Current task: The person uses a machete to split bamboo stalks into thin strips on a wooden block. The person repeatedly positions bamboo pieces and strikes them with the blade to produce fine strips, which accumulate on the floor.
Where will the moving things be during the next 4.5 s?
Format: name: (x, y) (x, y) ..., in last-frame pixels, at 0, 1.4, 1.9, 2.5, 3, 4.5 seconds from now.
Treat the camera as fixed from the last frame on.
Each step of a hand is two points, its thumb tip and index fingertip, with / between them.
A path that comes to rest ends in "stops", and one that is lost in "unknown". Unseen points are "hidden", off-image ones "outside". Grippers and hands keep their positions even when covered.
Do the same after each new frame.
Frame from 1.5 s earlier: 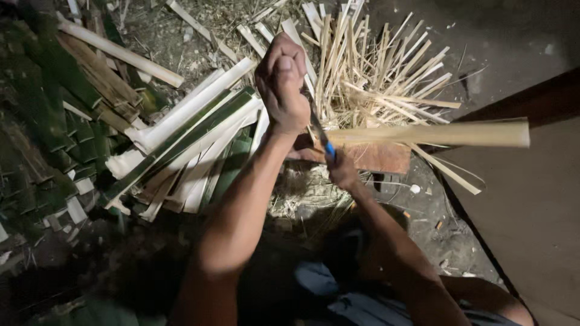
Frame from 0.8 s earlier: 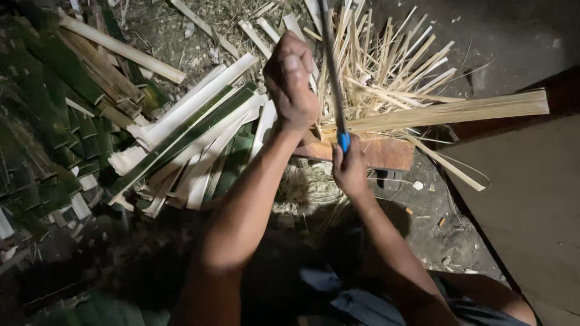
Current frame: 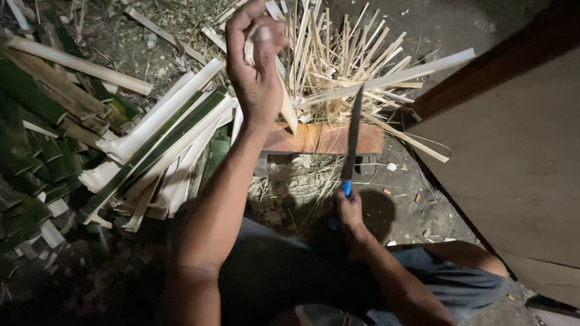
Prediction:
machete with blue handle: (353, 145) (417, 71) (399, 56) (348, 96) (355, 116) (296, 123)
wide green bamboo slat: (282, 95) (379, 94) (365, 82) (273, 55) (268, 92) (268, 96)
pale inner bamboo strip: (390, 80) (354, 69) (284, 68) stops
left hand: (266, 33)/(264, 6) (322, 103)/(319, 85) (297, 76)/(281, 56) (272, 23)/(262, 5) (256, 58)/(260, 48) (254, 64)/(247, 54)
right hand: (340, 189)/(340, 190) (368, 122)/(375, 121) (360, 105)/(369, 107) (343, 140)/(345, 136) (351, 154)/(357, 155) (316, 157)/(318, 163)

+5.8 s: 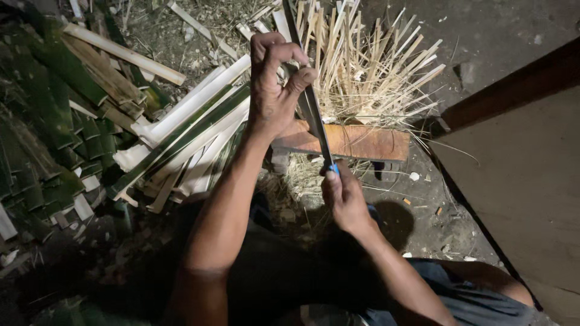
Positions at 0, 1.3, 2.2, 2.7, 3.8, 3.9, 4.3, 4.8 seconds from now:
machete with blue handle: (312, 104) (325, 142) (366, 132) (305, 117) (321, 105) (321, 105) (319, 113) (327, 138)
wide green bamboo slat: (300, 95) (272, 78) (312, 68) (310, 106) (302, 96) (302, 96) (287, 92) (269, 80)
left hand: (317, 72)/(306, 59) (283, 71)/(257, 55) (323, 91)/(319, 82) (265, 54)/(274, 49) (322, 68)/(297, 41) (321, 69)/(297, 46) (308, 70)/(286, 55) (299, 95)/(270, 90)
right hand: (331, 177)/(324, 182) (334, 171)/(338, 172) (367, 168)/(366, 173) (318, 171)/(315, 174) (337, 172)/(330, 180) (335, 175)/(328, 182) (333, 166)/(332, 177) (333, 171)/(333, 180)

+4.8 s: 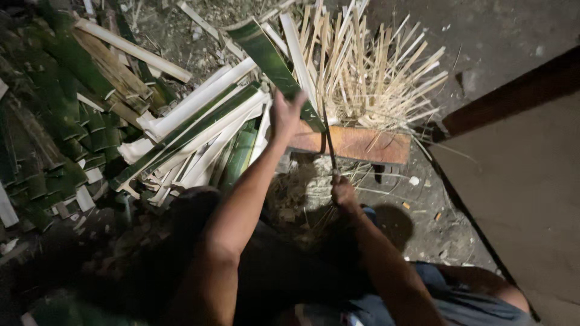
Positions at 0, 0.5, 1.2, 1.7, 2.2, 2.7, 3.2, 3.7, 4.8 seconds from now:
machete with blue handle: (328, 138) (315, 129) (241, 132) (219, 140) (231, 135) (223, 127) (273, 77) (425, 87) (439, 84)
wide green bamboo slat: (276, 74) (264, 58) (160, 130) (40, 96) (40, 96) (40, 96) hidden hidden hidden
olive-green bamboo slat: (188, 135) (188, 135) (188, 135) (188, 135) (188, 135) (187, 131) (217, 70) (363, 96) (392, 134)
left hand: (303, 93)/(275, 89) (283, 118)/(276, 113) (232, 156)/(226, 151) (151, 131)/(148, 134) (208, 158)/(207, 156) (182, 147)/(177, 140) (233, 114)/(212, 96) (376, 100)/(364, 58) (392, 147)/(396, 111)
right hand: (333, 171)/(333, 180) (331, 163)/(326, 173) (271, 161)/(275, 174) (253, 166)/(257, 173) (254, 168)/(264, 176) (250, 165)/(257, 170) (291, 152)/(295, 156) (409, 176)/(420, 158) (432, 179)/(431, 161)

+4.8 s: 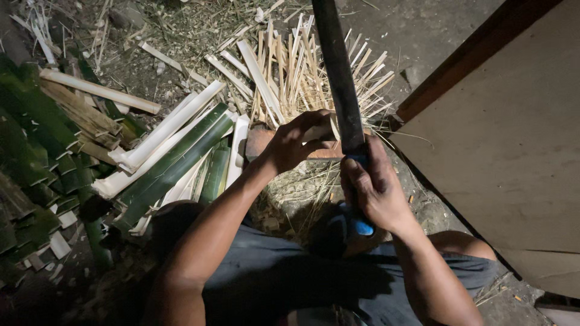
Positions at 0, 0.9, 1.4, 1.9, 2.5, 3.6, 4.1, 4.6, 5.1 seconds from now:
machete with blue handle: (340, 81) (322, 76) (319, 71) (288, 80) (287, 90) (285, 140) (286, 147) (288, 87) (289, 147)
olive-green bamboo slat: (322, 131) (324, 127) (318, 106) (289, 77) (316, 63) (238, 59) (213, 61) (208, 54) (217, 56)
tan inner bamboo strip with node: hidden hidden hidden hidden (348, 21) (271, 59) (338, 76) (295, 52) (292, 49)
left hand: (328, 143)/(325, 112) (325, 141)/(319, 111) (293, 119)/(278, 83) (288, 22)/(273, 58) (276, 35)/(269, 54) (260, 52)/(273, 54) (243, 49)/(251, 60) (239, 46)/(252, 56) (247, 42)/(255, 46)
right hand: (351, 163)/(349, 148) (361, 168)/(370, 154) (355, 140)/(367, 126) (319, 120)/(331, 112) (333, 140)/(337, 132) (289, 149)/(293, 147) (292, 167)/(291, 172) (290, 145)/(295, 144) (292, 166)/(298, 163)

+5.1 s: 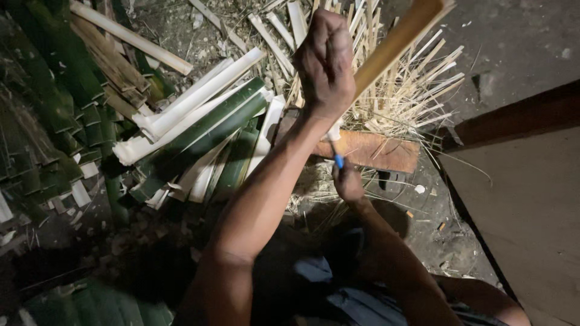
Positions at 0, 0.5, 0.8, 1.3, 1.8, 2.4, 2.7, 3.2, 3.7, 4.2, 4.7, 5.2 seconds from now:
machete with blue handle: (333, 145) (367, 183) (349, 138) (336, 124) (321, 104) (334, 105) (329, 141) (322, 104) (333, 143) (358, 148) (331, 126) (332, 145)
olive-green bamboo slat: (326, 81) (315, 95) (331, 117) (326, 121) (313, 116) (317, 119) (318, 113) (312, 107) (293, 68) (368, 73) (318, 84) (293, 114)
tan inner bamboo strip with node: (390, 53) (405, 87) stops
left hand: (338, 36)/(343, 40) (319, 40)/(313, 27) (349, 83)/(344, 76) (341, 86)/(337, 80) (313, 75)/(309, 68) (333, 96)/(333, 74) (329, 84)/(318, 73) (321, 68)/(310, 58) (318, 92)/(303, 88) (325, 90)/(321, 77) (314, 64)/(321, 54) (282, 73)/(290, 74)
right hand: (332, 166)/(338, 163) (360, 192)/(367, 187) (363, 196)/(351, 199) (347, 186)/(340, 196) (334, 196)/(327, 200) (345, 198)/(335, 203) (335, 180)/(334, 191) (332, 177)/(318, 182) (337, 180)/(332, 188) (359, 185)/(355, 190) (343, 187)/(338, 191) (341, 181)/(341, 191)

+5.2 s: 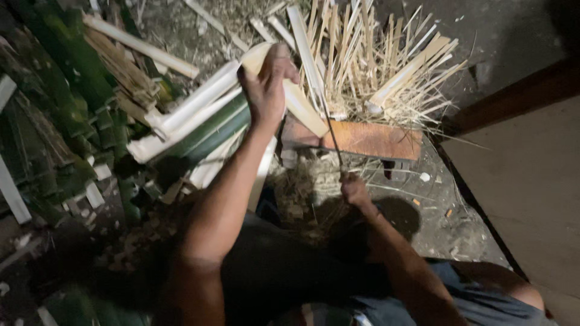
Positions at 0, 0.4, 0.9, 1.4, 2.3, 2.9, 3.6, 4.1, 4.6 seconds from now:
machete with blue handle: (332, 134) (327, 128) (325, 100) (325, 108) (323, 127) (240, 130) (197, 147) (206, 129) (276, 89)
olive-green bamboo slat: (290, 95) (293, 91) (308, 80) (296, 65) (259, 63) (146, 122) (44, 93) stops
dark green bamboo slat: (207, 143) (207, 143) (207, 143) (207, 143) (207, 143) (207, 143) (207, 143) (201, 142) (239, 88)
left hand: (277, 52)/(285, 55) (288, 56)/(296, 63) (326, 66)/(318, 42) (315, 55)/(298, 42) (292, 116)/(283, 96) (218, 158)/(218, 153) (153, 149)/(144, 146) (201, 153)/(199, 145) (245, 123)/(223, 104)
right hand: (342, 168)/(342, 178) (337, 174)/(335, 183) (343, 170)/(335, 181) (341, 158)/(336, 171) (333, 162)/(330, 172) (271, 158)/(276, 171) (232, 173)/(242, 179) (238, 173)/(248, 177) (296, 159)/(298, 146)

